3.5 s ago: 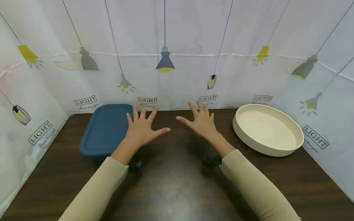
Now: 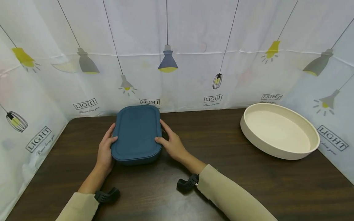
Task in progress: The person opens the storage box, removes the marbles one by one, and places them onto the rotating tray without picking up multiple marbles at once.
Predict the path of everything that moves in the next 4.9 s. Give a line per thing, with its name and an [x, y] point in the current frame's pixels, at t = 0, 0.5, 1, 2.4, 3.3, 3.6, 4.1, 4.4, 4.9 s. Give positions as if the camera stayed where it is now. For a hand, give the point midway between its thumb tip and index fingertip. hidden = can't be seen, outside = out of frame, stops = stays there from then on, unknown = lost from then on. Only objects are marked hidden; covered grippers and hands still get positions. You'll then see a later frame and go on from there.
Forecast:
blue storage box: [137, 161] [151, 159] [167, 156] [201, 151] [205, 149] stops
blue box lid: [137, 131] [151, 130] [166, 127] [198, 125] stops
left hand: [122, 129] [135, 127] [150, 124] [183, 120] [195, 129] [196, 135] [197, 139] [197, 139] [195, 135]
right hand: [163, 127] [176, 126] [190, 124] [221, 123] [220, 133] [216, 139] stops

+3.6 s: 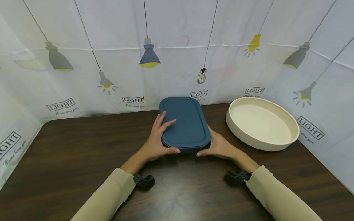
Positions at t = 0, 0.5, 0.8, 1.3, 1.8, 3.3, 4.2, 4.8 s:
blue box lid: [184, 122] [184, 121] [184, 121] [184, 121] [183, 113] [150, 100] [142, 114] [139, 117]
left hand: [181, 133] [183, 137] [182, 136] [180, 133] [178, 129] [153, 125] [146, 135] [140, 133]

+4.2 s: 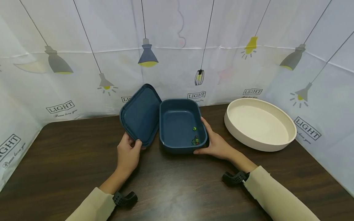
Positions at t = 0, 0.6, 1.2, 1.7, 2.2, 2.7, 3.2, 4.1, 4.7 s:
blue box lid: [141, 115] [138, 119] [136, 123] [133, 124] [137, 126] [138, 127] [139, 128] [136, 129] [136, 129]
left hand: [144, 136] [139, 134] [131, 132] [120, 132] [123, 133] [127, 136] [131, 138] [138, 134] [150, 142]

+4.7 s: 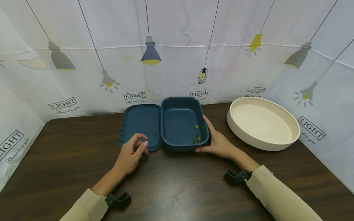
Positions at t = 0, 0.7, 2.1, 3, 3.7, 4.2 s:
left hand: [153, 140] [166, 144] [166, 143] [164, 130] [163, 125] [164, 125]
right hand: [203, 132] [203, 132] [201, 133] [201, 132] [202, 128] [226, 109]

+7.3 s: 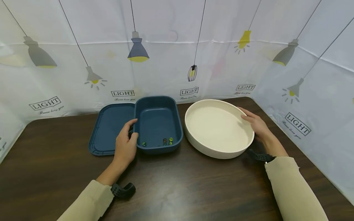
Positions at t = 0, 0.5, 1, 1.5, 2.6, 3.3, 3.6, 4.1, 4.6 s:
clear glass marble: [165, 142] [165, 145] [168, 144] hidden hidden hidden [175, 133] [177, 118] [195, 123]
left hand: [141, 125] [141, 124] [142, 122] [167, 125] [180, 140] [179, 139] [177, 133] [181, 117] [198, 121]
right hand: [242, 110] [237, 110] [240, 110] [246, 111] [245, 112] [245, 113] [245, 113] [246, 112] [240, 117]

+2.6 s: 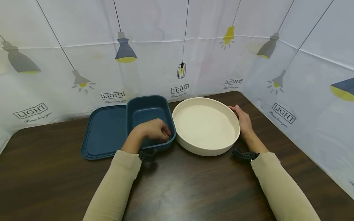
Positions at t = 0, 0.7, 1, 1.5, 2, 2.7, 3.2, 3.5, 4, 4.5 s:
clear glass marble: hidden hidden [167, 130] [167, 115] [185, 118] [188, 124] [186, 125] [186, 126] [200, 140] [200, 140]
left hand: [173, 138] [172, 136] [170, 130] [173, 115] [190, 118] [196, 124] [195, 126] [195, 126] [196, 126] [180, 116]

